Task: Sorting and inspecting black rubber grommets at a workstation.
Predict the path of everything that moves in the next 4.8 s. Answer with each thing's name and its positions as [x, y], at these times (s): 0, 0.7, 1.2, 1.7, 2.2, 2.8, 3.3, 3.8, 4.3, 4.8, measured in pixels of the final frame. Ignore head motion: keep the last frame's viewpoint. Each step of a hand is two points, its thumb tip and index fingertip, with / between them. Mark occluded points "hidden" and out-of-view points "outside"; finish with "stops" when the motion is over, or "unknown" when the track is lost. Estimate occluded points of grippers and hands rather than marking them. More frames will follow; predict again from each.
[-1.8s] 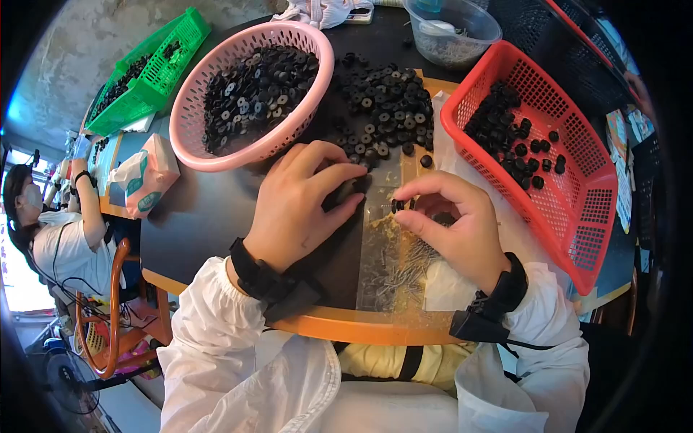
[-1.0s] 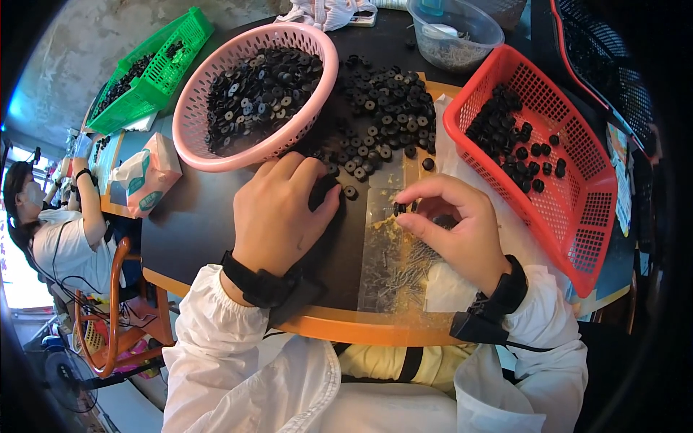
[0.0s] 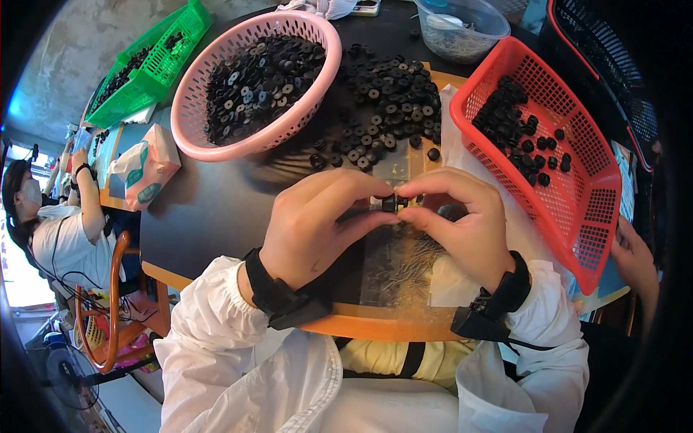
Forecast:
black grommet wheel with metal pin: [403, 201] [404, 200] [405, 202] [408, 213] [407, 213] [409, 215] [414, 230] [414, 264] hidden hidden
black grommet wheel: [389, 204] [390, 203] [392, 207] [395, 212] [393, 210] [397, 212] [403, 227] [406, 268] hidden hidden
right hand: [403, 217]/[403, 191] [404, 215]/[404, 189] [402, 216]/[404, 192] [401, 230]/[411, 203] [404, 230]/[413, 203] [404, 233]/[403, 179] [405, 246]/[400, 178] [408, 290]/[428, 234] [533, 142]/[534, 115] [449, 180]/[436, 149]

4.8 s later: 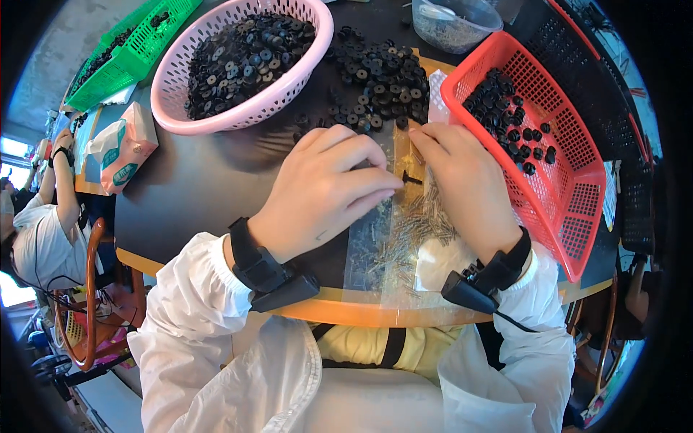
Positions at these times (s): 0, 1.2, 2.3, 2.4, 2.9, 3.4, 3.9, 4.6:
black grommet wheel: hidden [402, 172] [401, 175] [399, 176] [412, 174] [410, 175] [420, 172] [408, 176]
small metal pin: hidden hidden [300, 261] [299, 265] [399, 173] [399, 178] hidden hidden
left hand: [381, 193]/[392, 182] [361, 181]/[372, 163] [285, 267]/[280, 255] [286, 267]/[282, 256] [379, 179]/[382, 165] [383, 194]/[380, 182] [332, 141]/[334, 109] [348, 171]/[361, 143]
right hand: [436, 163]/[424, 133] [409, 189]/[400, 163] [412, 186]/[405, 163] [408, 188]/[401, 163] [417, 186]/[407, 158] [411, 191]/[401, 162] [421, 188]/[410, 162] [408, 192]/[401, 165]

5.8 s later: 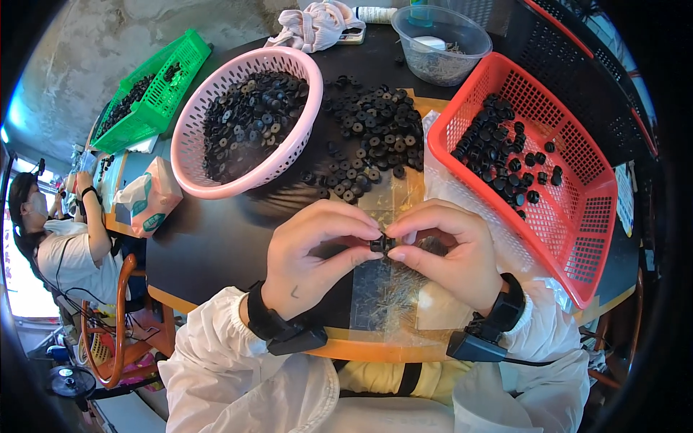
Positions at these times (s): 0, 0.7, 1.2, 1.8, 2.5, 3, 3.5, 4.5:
black grommet wheel: [389, 244] [392, 241] [395, 245] [396, 256] [401, 268] [471, 191] hidden hidden
black grommet wheel: [377, 245] [380, 240] [384, 243] [385, 254] [393, 267] [465, 189] hidden hidden
left hand: [370, 253]/[371, 231] [376, 251]/[376, 224] [375, 254]/[380, 228] [384, 277]/[385, 235] [386, 270]/[397, 254] [327, 241]/[309, 207] [305, 245]/[303, 225] [369, 195]/[372, 183]
right hand: [395, 258]/[391, 232] [399, 253]/[396, 230] [397, 260]/[396, 223] [395, 273]/[393, 198] [393, 280]/[432, 247] [479, 207]/[488, 173] [433, 229]/[413, 216] [421, 237]/[405, 221]

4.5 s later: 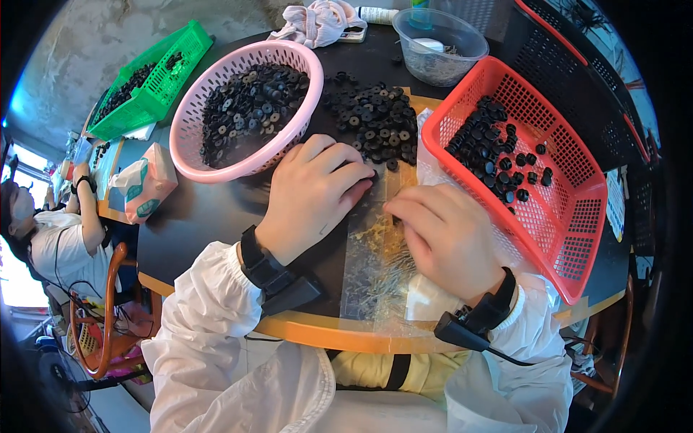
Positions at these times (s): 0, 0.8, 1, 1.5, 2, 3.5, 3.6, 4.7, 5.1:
black grommet wheel: hidden [370, 201] [376, 202] [403, 203] [414, 197] [408, 221] [410, 223] [399, 235] [396, 237]
left hand: [361, 187]/[364, 175] [358, 202]/[357, 188] [363, 211]/[367, 194] [368, 198]/[376, 178] [381, 210]/[384, 198] [383, 227]/[387, 212] [383, 228]/[388, 214] [348, 182]/[340, 123] [348, 175]/[353, 141]
right hand: [411, 228]/[396, 211] [399, 213]/[400, 195] [391, 219]/[394, 195] [404, 214]/[401, 190] [416, 209]/[416, 190] [409, 232]/[406, 210] [410, 233]/[407, 209] [405, 242]/[392, 223] [401, 242]/[390, 225]

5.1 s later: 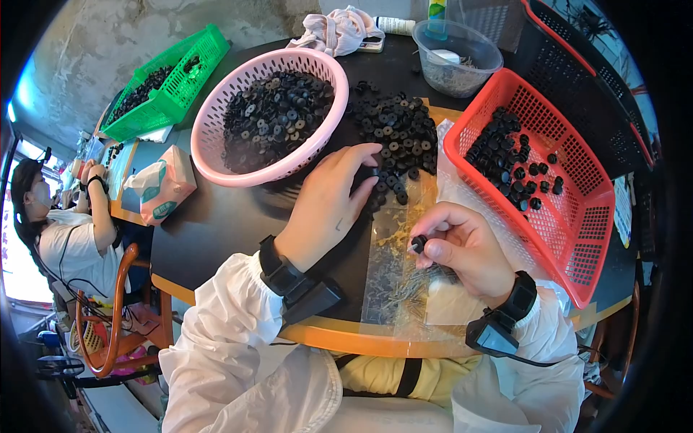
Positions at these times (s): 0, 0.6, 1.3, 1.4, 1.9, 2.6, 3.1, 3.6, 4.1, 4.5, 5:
black grommet wheel: [419, 244] [427, 213] [418, 226] [420, 226] [421, 225] [426, 236] [429, 243] [428, 249] [425, 260] [422, 270] [419, 281]
black grommet wheel: [374, 171] [401, 214] [407, 226] [407, 226] [408, 226] [414, 235] [420, 244] [419, 248] [416, 260] [414, 270] [411, 282]
left hand: [371, 183]/[376, 150] [394, 231]/[418, 199] [393, 235]/[405, 210] [393, 235]/[406, 211] [392, 240]/[406, 214] [394, 245]/[412, 219] [398, 249]/[419, 227] [412, 260]/[424, 232] [404, 288]/[419, 278] [402, 301]/[419, 292] [399, 277]/[420, 265]
right hand: [424, 249]/[413, 232] [430, 223]/[427, 203] [416, 243]/[419, 215] [416, 243]/[419, 215] [417, 239]/[422, 215] [424, 244]/[437, 233] [426, 250]/[421, 232] [428, 257]/[411, 237] [405, 304]/[412, 280] [409, 338]/[408, 287] [413, 289]/[409, 268]

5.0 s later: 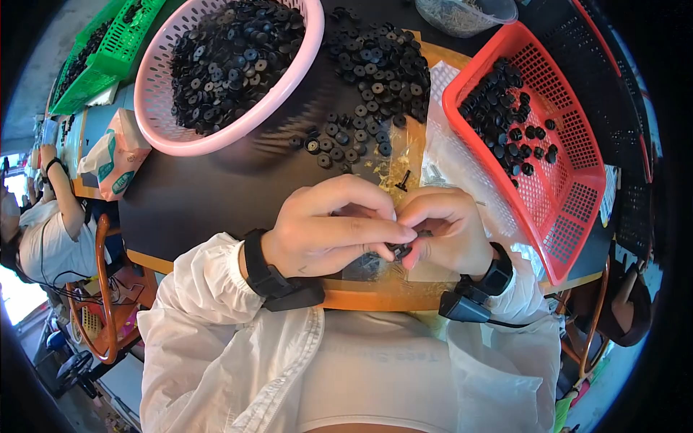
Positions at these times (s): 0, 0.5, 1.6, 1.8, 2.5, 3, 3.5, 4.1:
black grommet wheel: hidden hidden hidden hidden [393, 165] [393, 171] [379, 189] [374, 189]
left hand: [383, 242]/[408, 240] [391, 249]/[406, 241] [355, 240]/[359, 228] [368, 274]/[371, 258] [367, 212]/[365, 195] [361, 177]/[366, 162] [359, 181]/[361, 168] [352, 172]/[352, 159]
right hand: [398, 255]/[395, 235] [395, 250]/[398, 235] [392, 170]/[391, 150] [384, 174]/[379, 154] [395, 179]/[394, 153] [392, 184]/[392, 160] [382, 209]/[382, 185] [383, 197]/[381, 173]

